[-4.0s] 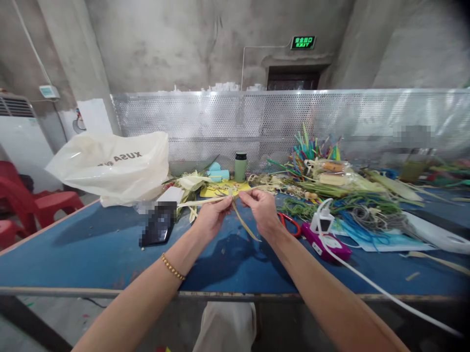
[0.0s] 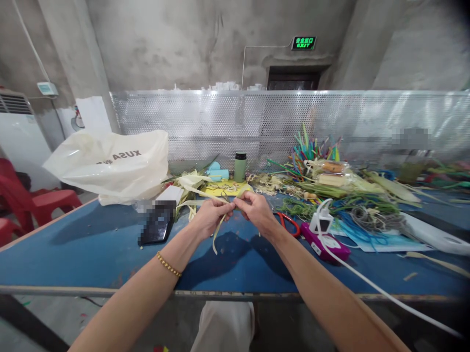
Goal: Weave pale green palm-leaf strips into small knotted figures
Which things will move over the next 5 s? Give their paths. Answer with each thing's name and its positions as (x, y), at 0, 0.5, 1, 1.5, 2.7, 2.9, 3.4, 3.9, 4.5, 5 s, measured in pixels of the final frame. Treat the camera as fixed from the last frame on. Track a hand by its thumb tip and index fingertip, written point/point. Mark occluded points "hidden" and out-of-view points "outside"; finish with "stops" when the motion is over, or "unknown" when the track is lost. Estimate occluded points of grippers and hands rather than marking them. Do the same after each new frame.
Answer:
left hand: (240, 205)/(234, 213) (241, 209)/(235, 215) (237, 213)/(233, 218) (238, 215)/(229, 221) (242, 224)/(234, 225) (239, 217)/(234, 219) (233, 201)/(233, 206) (234, 203)/(231, 208) (234, 202)/(230, 209) (226, 197)/(223, 199)
right hand: (234, 199)/(239, 206) (235, 199)/(240, 205) (236, 198)/(234, 203) (232, 205)/(234, 210) (230, 209)/(231, 213) (234, 200)/(233, 206) (234, 203)/(235, 212) (234, 202)/(239, 212) (234, 202)/(237, 211) (231, 203)/(233, 210)

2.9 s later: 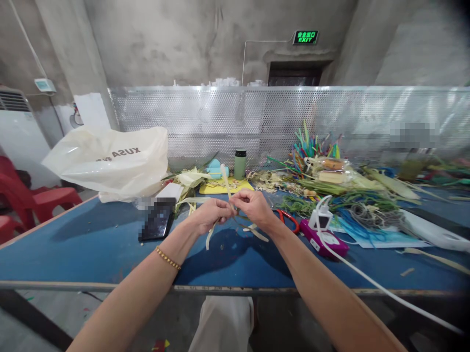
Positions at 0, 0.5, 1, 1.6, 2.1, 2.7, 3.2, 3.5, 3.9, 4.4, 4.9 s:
left hand: (238, 213)/(233, 216) (233, 198)/(232, 203) (233, 200)/(231, 205) (234, 199)/(230, 206) (226, 194)/(223, 196) (230, 198)/(227, 204) (229, 194)/(227, 202) (235, 200)/(233, 209) (238, 200)/(236, 206) (241, 205)/(234, 211) (239, 202)/(233, 210)
right hand: (233, 197)/(233, 203) (234, 200)/(235, 209) (234, 199)/(238, 209) (234, 199)/(236, 207) (231, 200)/(233, 207) (227, 205)/(231, 212) (226, 205)/(228, 214) (239, 188)/(240, 198) (232, 194)/(238, 202) stops

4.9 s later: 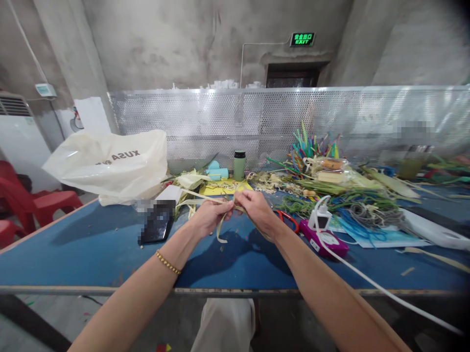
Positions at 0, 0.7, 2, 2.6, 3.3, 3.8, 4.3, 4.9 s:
left hand: (237, 204)/(232, 211) (233, 203)/(230, 209) (236, 210)/(234, 212) (241, 215)/(236, 217) (242, 216)/(236, 219) (242, 209)/(236, 215) (242, 216)/(235, 220) (244, 215)/(235, 219)

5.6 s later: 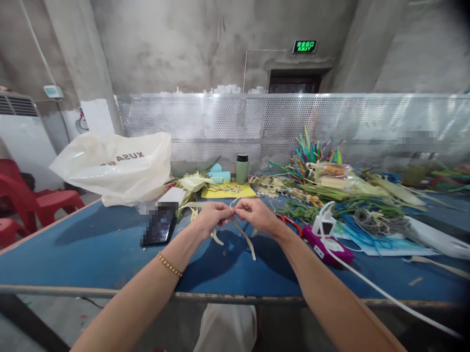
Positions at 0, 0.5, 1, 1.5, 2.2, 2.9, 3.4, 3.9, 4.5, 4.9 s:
pale green palm-leaf strip weaving: (233, 208) (234, 209) (233, 210) (234, 208) (228, 202) (227, 205) (226, 203) (225, 203) (231, 200) (235, 202)
left hand: (238, 210)/(233, 215) (237, 203)/(234, 215) (239, 213)/(233, 217) (238, 211)/(233, 217) (230, 197)/(227, 202) (229, 202)/(227, 211) (227, 199)/(224, 206) (228, 197)/(225, 203) (226, 196)/(224, 207) (231, 202)/(230, 205)
right hand: (236, 211)/(237, 216) (239, 210)/(240, 214) (239, 210)/(238, 214) (238, 206)/(237, 210) (233, 208)/(234, 213) (230, 212)/(234, 217) (225, 213)/(229, 218) (224, 211)/(227, 218) (240, 203)/(239, 206) (240, 201)/(239, 205)

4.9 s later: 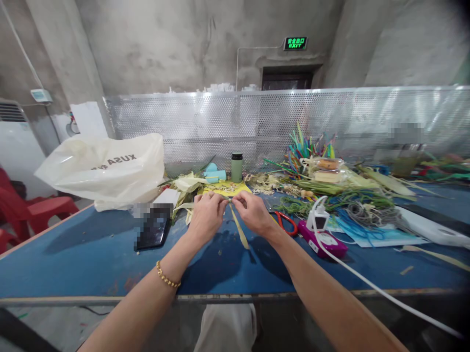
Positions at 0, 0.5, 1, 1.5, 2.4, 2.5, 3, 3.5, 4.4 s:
left hand: (226, 201)/(225, 204) (227, 204)/(224, 210) (229, 204)/(227, 211) (230, 205)/(227, 213) (234, 205)/(235, 204) (235, 204)/(235, 204) (235, 204)/(233, 203) (235, 208)/(234, 208) (236, 204)/(235, 208)

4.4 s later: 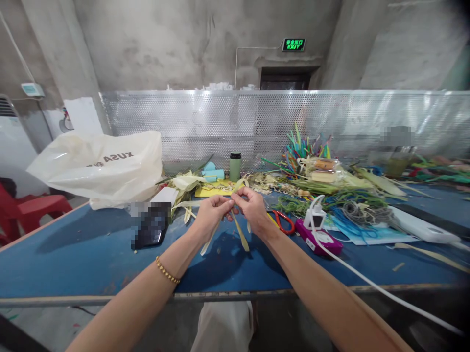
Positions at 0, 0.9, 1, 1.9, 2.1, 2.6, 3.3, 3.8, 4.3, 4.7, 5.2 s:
pale green palm-leaf strip weaving: (233, 200) (234, 203) (234, 203) (235, 204) (236, 205) (233, 204) (226, 207) (226, 208) (226, 207) (226, 205) (229, 201)
left hand: (235, 202)/(234, 206) (240, 207)/(235, 210) (238, 203)/(236, 210) (240, 208)/(237, 214) (240, 208)/(237, 213) (237, 207)/(239, 211) (227, 208)/(229, 212) (225, 209)/(228, 213) (226, 209)/(227, 212) (228, 204)/(226, 205) (230, 204)/(228, 205)
right hand: (231, 194)/(236, 199) (233, 195)/(238, 200) (233, 195)/(237, 200) (232, 197)/(237, 201) (234, 196)/(239, 200) (232, 196)/(235, 202) (230, 210)/(229, 213) (229, 212)/(229, 212) (230, 212)/(230, 214) (229, 207)/(230, 210) (230, 198)/(232, 204)

